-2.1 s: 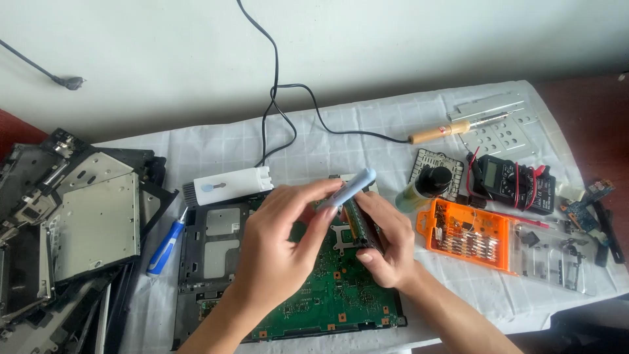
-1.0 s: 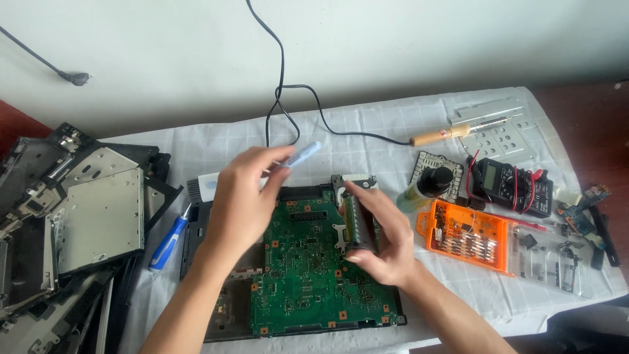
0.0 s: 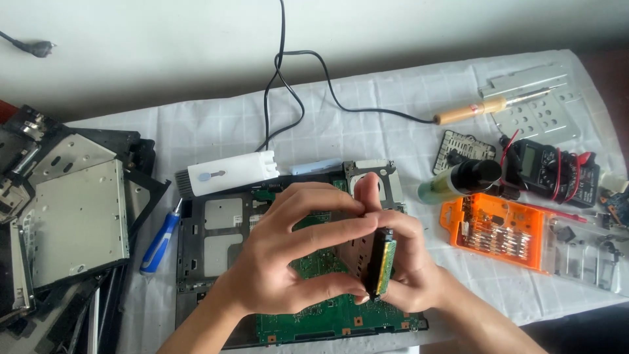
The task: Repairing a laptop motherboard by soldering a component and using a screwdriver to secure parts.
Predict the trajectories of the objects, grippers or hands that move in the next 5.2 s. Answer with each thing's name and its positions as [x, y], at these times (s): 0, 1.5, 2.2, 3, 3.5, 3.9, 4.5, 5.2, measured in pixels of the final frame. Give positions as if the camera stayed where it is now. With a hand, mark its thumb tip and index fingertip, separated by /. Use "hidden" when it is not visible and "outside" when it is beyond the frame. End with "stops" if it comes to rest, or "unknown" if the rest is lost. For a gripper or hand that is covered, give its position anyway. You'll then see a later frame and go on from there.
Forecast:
metal card slot module: [370, 259] [355, 211] [333, 189] [338, 199] [334, 193] [343, 201] [353, 215] [368, 187]
blue-handled screwdriver: [165, 232] [165, 232] [165, 232] [165, 232] [165, 232] [165, 232] [174, 222] [185, 199]
left hand: [364, 288]/[369, 224] [343, 252]/[344, 170] [339, 220]/[319, 160] [331, 222]/[325, 163] [341, 233]/[325, 154] [275, 229]/[266, 189] [171, 248]/[162, 220] [147, 195]/[165, 178]
right hand: [357, 281]/[369, 221] [356, 250]/[362, 177] [348, 219]/[372, 165] [339, 232]/[372, 189] [344, 247]/[381, 159] [338, 238]/[348, 177] [347, 251]/[360, 184] [391, 169]/[340, 155]

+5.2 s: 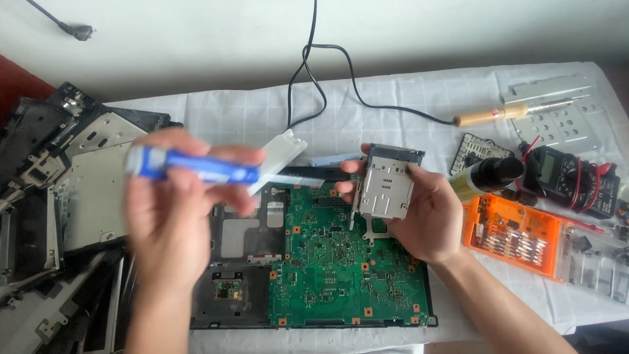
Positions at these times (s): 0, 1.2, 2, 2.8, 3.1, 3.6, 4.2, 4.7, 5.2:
metal card slot module: [388, 183] [368, 186] [368, 204] [381, 206] [379, 205] [405, 191] [398, 215] stops
blue-handled screwdriver: [226, 172] [242, 157] [225, 175] [225, 193] [222, 195] [236, 182] [282, 229] [326, 235] [332, 242]
left hand: [189, 168]/[206, 154] [233, 162]/[215, 147] [209, 186]/[195, 169] [225, 212]/[193, 202] [217, 217]/[189, 205] [233, 202]/[211, 187] [308, 274]/[260, 254] [341, 276]/[333, 290] [361, 285]/[343, 289]
right hand: [412, 167]/[362, 151] [371, 182]/[361, 158] [368, 211]/[360, 191] [380, 217]/[374, 191] [380, 217]/[376, 193] [395, 171]/[362, 178] [371, 224]/[350, 221] [370, 225]/[354, 229] [372, 227]/[358, 228]

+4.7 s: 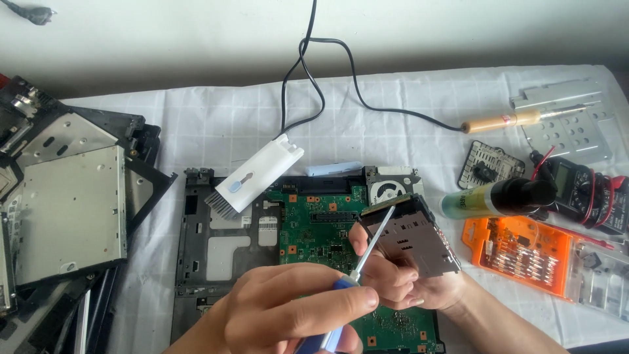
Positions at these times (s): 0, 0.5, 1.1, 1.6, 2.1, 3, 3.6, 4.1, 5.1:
metal card slot module: [411, 236] [415, 240] [423, 249] [420, 237] [418, 237] [423, 253] [435, 257] [415, 231] [431, 198]
blue-handled screwdriver: [342, 287] [351, 295] [301, 255] [306, 226] [303, 226] [297, 257] [309, 269] [265, 222] [217, 168]
left hand: [358, 330]/[349, 349] [380, 340]/[362, 352] [281, 265]/[263, 257] [290, 221]/[280, 216] [284, 219]/[277, 216] [290, 258]/[272, 246] [306, 267]/[289, 255] [253, 219]/[249, 211] [236, 184]/[215, 161]
right hand: [379, 248]/[360, 252] [382, 251]/[365, 251] [430, 247]/[359, 210] [424, 287]/[373, 211] [424, 289]/[370, 207] [405, 303]/[385, 211] [419, 309]/[403, 223] [389, 278]/[374, 189] [434, 225]/[385, 171]

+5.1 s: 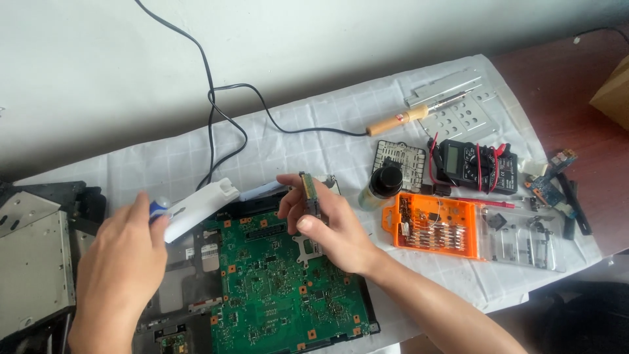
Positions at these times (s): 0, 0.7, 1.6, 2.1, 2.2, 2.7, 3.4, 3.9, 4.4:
metal card slot module: [310, 196] [318, 205] [340, 190] [318, 199] [320, 197] [319, 169] [315, 181] [303, 188] [300, 190]
blue-handled screwdriver: [156, 209] hidden [129, 236] stops
white cleaning brush: [197, 208] [197, 186] [181, 187] stops
wooden-handled soldering iron: [419, 112] [419, 112] [421, 112] [350, 59] [294, 64] [160, 118] [166, 186] [179, 202] [179, 196]
left hand: [165, 220]/[146, 203] [211, 202]/[196, 167] [416, 138]/[401, 117] [312, 81]/[322, 66] [257, 86]/[262, 63] [153, 156]/[154, 129] [145, 174]/[58, 133] [165, 176]/[166, 145] [112, 203]/[149, 195]
right hand: [301, 217]/[279, 182] [324, 210]/[285, 180] [357, 172]/[311, 195] [339, 182]/[302, 164] [340, 182]/[303, 161] [315, 179]/[313, 128] [327, 188]/[301, 143] [313, 183]/[280, 163] [298, 245]/[290, 161]

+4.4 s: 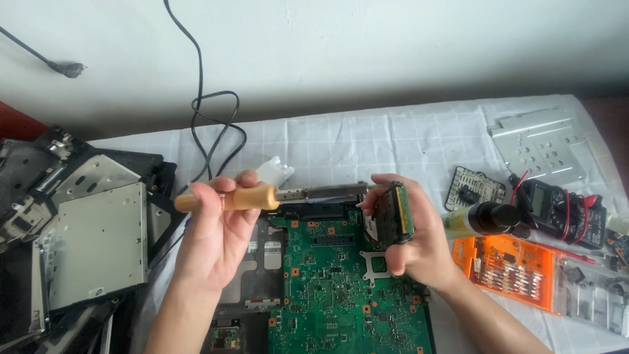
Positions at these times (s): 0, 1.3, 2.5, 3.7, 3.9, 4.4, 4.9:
metal card slot module: [392, 213] [380, 227] [383, 229] [380, 222] [379, 219] [417, 274] [430, 255]
wooden-handled soldering iron: [270, 198] [266, 220] [266, 228] [270, 229] [270, 218] [452, 124] [477, 126]
left hand: [195, 191]/[230, 187] [213, 204]/[228, 224] [206, 215]/[225, 231] [218, 218]/[233, 233] [207, 204]/[229, 219] [429, 126]/[425, 114] [450, 127]/[452, 128]
right hand: [391, 275]/[377, 178] [373, 276]/[367, 193] [371, 283]/[375, 202] [359, 266]/[375, 194] [362, 266]/[372, 186] [415, 333]/[390, 230] [430, 306]/[402, 212]

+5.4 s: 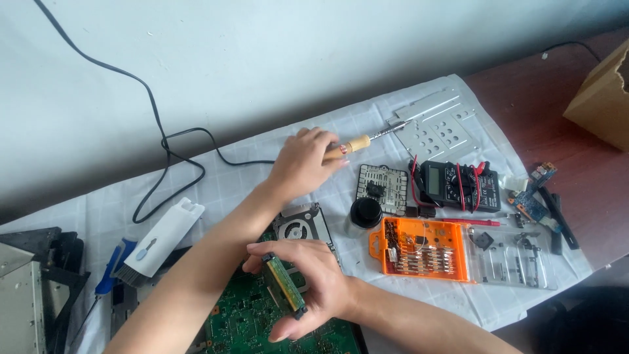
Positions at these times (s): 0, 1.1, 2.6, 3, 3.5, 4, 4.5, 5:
metal card slot module: [283, 285] [273, 290] [275, 280] [263, 253] [267, 255] [267, 253] [261, 265] [265, 279]
white cleaning brush: [161, 241] [161, 241] [161, 241] [161, 241] [161, 241] [172, 225] [119, 307] [122, 300]
wooden-handled soldering iron: [359, 144] [366, 140] [381, 141] stops
left hand: [345, 162]/[336, 146] [353, 153]/[354, 144] [324, 143]/[331, 142] [140, 248]/[151, 237] [149, 298]/[115, 265] [182, 252]/[151, 225] [163, 323]/[143, 262] [159, 337]/[144, 270]
right hand: [276, 341]/[256, 247] [265, 345]/[247, 253] [269, 334]/[250, 245] [251, 293]/[249, 219] [253, 300]/[253, 220] [248, 310]/[253, 220] [245, 317]/[243, 236] [248, 334]/[242, 248]

